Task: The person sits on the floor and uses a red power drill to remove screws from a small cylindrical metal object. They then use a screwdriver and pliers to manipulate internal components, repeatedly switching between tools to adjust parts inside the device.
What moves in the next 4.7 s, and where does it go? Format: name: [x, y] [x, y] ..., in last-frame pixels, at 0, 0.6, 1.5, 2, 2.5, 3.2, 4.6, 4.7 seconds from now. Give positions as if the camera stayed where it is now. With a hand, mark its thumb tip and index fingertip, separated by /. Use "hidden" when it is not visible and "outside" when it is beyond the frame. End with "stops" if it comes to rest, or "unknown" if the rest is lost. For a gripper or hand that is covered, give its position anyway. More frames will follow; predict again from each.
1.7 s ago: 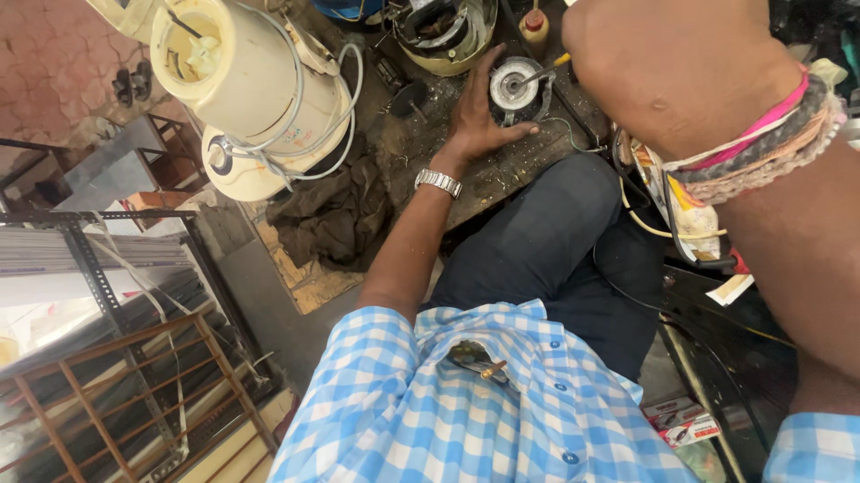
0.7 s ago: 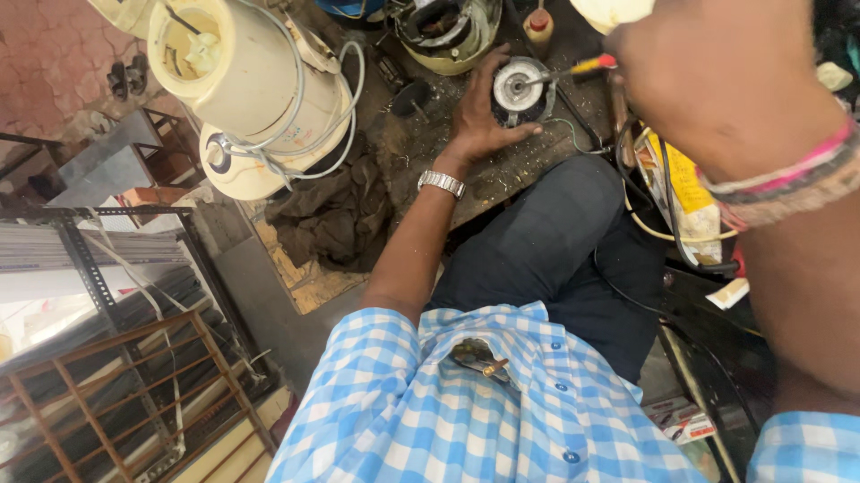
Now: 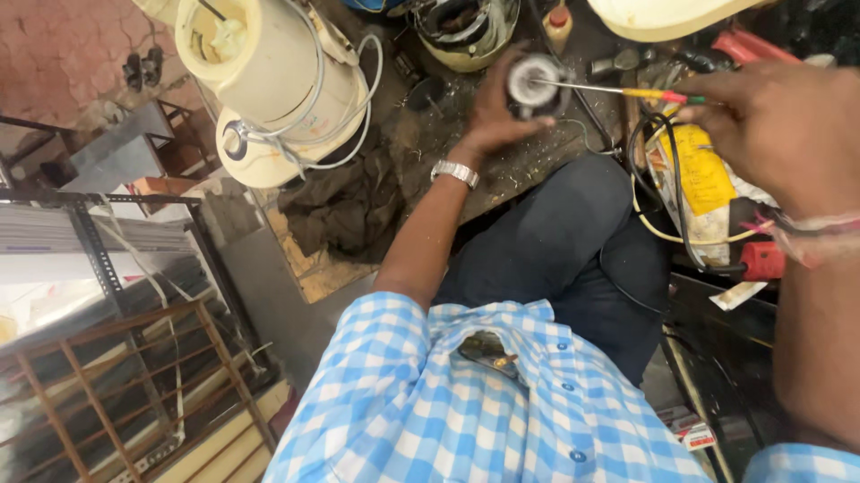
cylindrical metal motor housing: [535, 85] [538, 98] [537, 98] [537, 99] [532, 99] [536, 99] [543, 97] [543, 103]
red and yellow screwdriver: [634, 93] [629, 143] [629, 50] [647, 85] [618, 126] [638, 123] [626, 52] [643, 64]
left hand: [547, 126]/[511, 48] [549, 141]/[528, 61] [549, 140]/[527, 62] [548, 139]/[527, 55] [547, 141]/[521, 60] [565, 123]/[506, 70] [569, 129]/[522, 68] [565, 136]/[524, 69]
right hand: [682, 137]/[689, 106] [678, 186]/[687, 158] [704, 38]/[702, 23] [714, 85]/[708, 61] [652, 155]/[645, 144] [701, 148]/[687, 125] [710, 63]/[704, 40] [727, 63]/[718, 37]

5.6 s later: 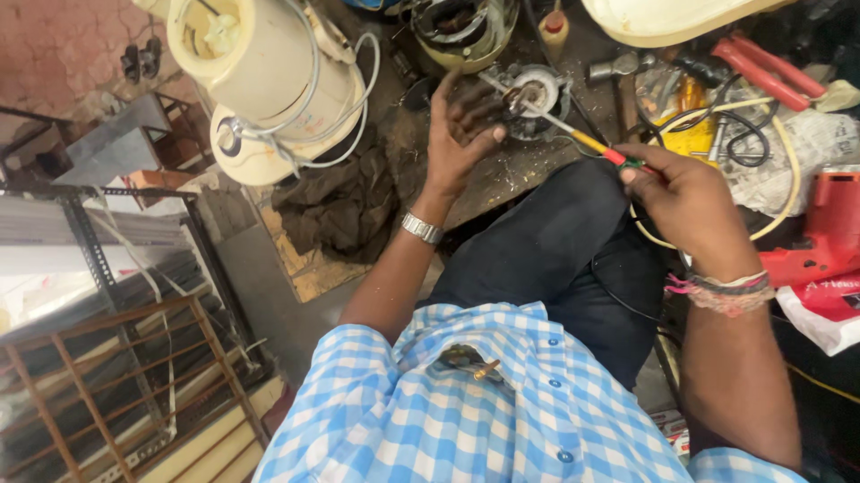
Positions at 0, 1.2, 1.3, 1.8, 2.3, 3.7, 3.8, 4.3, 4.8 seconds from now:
red and yellow screwdriver: [575, 134] [544, 181] [535, 185] [458, 193] [535, 160] stops
red-handled pliers: [763, 68] [763, 68] [763, 68] [763, 68] [763, 68] [641, 171] [618, 179] [604, 176] [601, 179]
small dark metal retaining ring: [515, 101] [412, 136] [411, 134] [452, 121] [497, 122] [551, 97] [560, 91] stops
left hand: [506, 133]/[456, 67] [428, 137]/[414, 127] [428, 133]/[418, 124] [449, 129]/[449, 102] [496, 121]/[496, 104] [543, 96]/[555, 81] stops
right hand: [623, 180]/[623, 151] [587, 204]/[587, 185] [579, 208]/[578, 188] [507, 191]/[489, 178] [531, 174]/[526, 157] [606, 211]/[593, 205] [597, 226]/[573, 205] [609, 216]/[558, 208] [593, 221]/[564, 229]

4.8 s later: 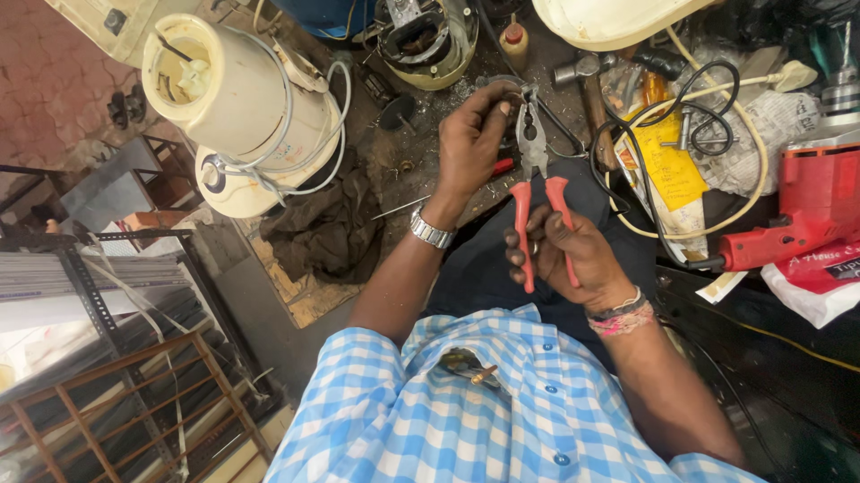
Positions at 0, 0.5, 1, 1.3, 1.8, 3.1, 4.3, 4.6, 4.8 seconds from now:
red-handled pliers: [539, 185] [542, 183] [545, 175] [544, 175] [518, 225] [557, 151] [564, 152] stops
small metal bushing: hidden hidden hidden hidden hidden [386, 174] hidden hidden [406, 158]
left hand: [505, 106]/[513, 86] [499, 100]/[506, 77] [503, 100]/[508, 78] [504, 99]/[508, 78] [501, 94]/[514, 80] [372, 153]/[368, 150] [405, 167]/[405, 161] [405, 166]/[406, 151] [403, 155]/[397, 145]
right hand: [561, 220]/[536, 230] [550, 223]/[525, 211] [573, 210]/[531, 210] [569, 210]/[538, 214] [555, 259]/[513, 260] [550, 193]/[544, 184] [555, 196]/[551, 186] stops

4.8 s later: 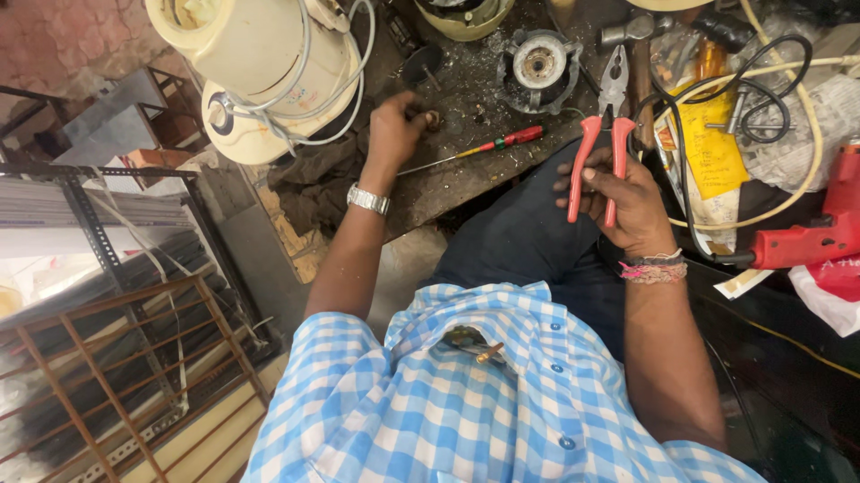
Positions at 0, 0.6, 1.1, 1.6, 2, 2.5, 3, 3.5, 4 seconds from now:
cylindrical metal motor housing: [537, 71] [537, 71] [543, 66] [543, 68] [541, 73] [544, 48] [538, 45] [536, 70] [534, 78]
red-handled pliers: [607, 127] [610, 127] [611, 130] [614, 130] [615, 129] [622, 129] [619, 129] [637, 140] outside
left hand: [427, 115]/[422, 104] [532, 105]/[522, 64] [552, 90]/[540, 59] [556, 104]/[519, 21] [558, 128]/[508, 33] [530, 50]/[495, 14] [489, 21]/[540, 37] [540, 117]/[494, 37] [537, 121]/[510, 27]
right hand: [589, 174]/[585, 164] [590, 175]/[583, 165] [589, 176]/[580, 165] [591, 176]/[582, 165] [592, 174]/[584, 165] [595, 174]/[585, 167] [594, 175]/[586, 167] [603, 184]/[591, 173] [820, 140]/outside

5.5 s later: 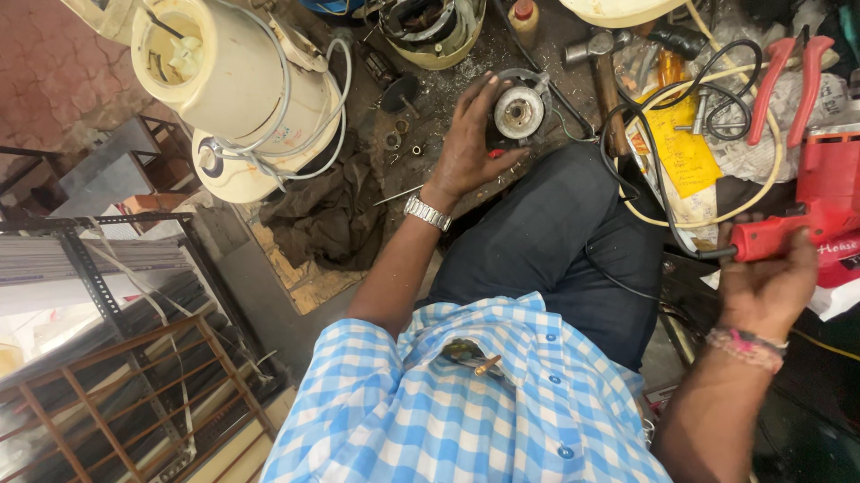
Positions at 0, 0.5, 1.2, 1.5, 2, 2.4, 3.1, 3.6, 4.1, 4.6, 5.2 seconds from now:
cylindrical metal motor housing: [517, 110] [515, 105] [511, 89] stops
red power drill: [822, 190] [830, 184] [810, 210] [669, 173] [646, 152] [643, 149] [635, 154] [637, 154] [599, 91] [607, 78] [632, 79]
left hand: [526, 156]/[497, 77] [523, 147]/[486, 66] [531, 131]/[459, 58] [529, 135]/[465, 53] stops
right hand: [809, 234]/[794, 214] [859, 217]/[820, 204] [764, 279]/[800, 239] [667, 234]/[697, 180] [645, 210]/[682, 144] [642, 210]/[681, 144] [630, 217]/[674, 144] [634, 213]/[675, 143] [621, 175]/[645, 37] [620, 154]/[651, 22] [647, 135]/[680, 22]

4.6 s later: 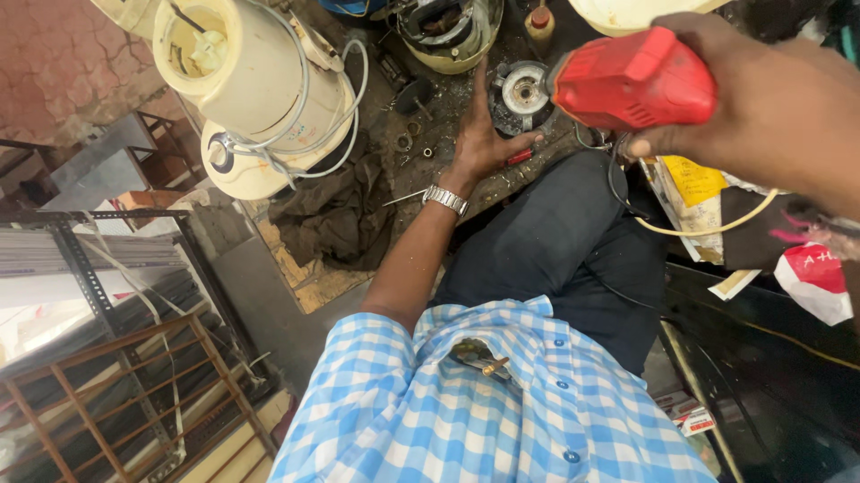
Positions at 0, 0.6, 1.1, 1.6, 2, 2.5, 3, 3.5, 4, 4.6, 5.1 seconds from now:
cylindrical metal motor housing: [521, 97] [521, 99] [530, 105] [539, 98] [528, 93] [528, 95] [530, 98] [532, 99] [518, 91] stops
red power drill: [629, 83] [656, 84] [674, 93] [693, 121] [659, 83] [613, 76] [623, 69] [653, 61] [688, 48] [630, 49] [619, 50]
left hand: [539, 140]/[479, 56] [539, 143]/[480, 59] [543, 151]/[491, 64] [544, 145]/[507, 64] [534, 139]/[497, 58] [539, 139]/[502, 55] [542, 145]/[502, 56] [540, 145]/[499, 57] [531, 134]/[476, 51] stops
right hand: [634, 159]/[668, 32] [663, 141]/[699, 31] [673, 158]/[701, 37] [689, 189]/[731, 82] [657, 156]/[699, 32] [610, 137]/[647, 25] [628, 137]/[660, 10] [658, 131]/[672, 24] [694, 111]/[719, 15] [638, 116]/[652, 17] [621, 116]/[638, 13]

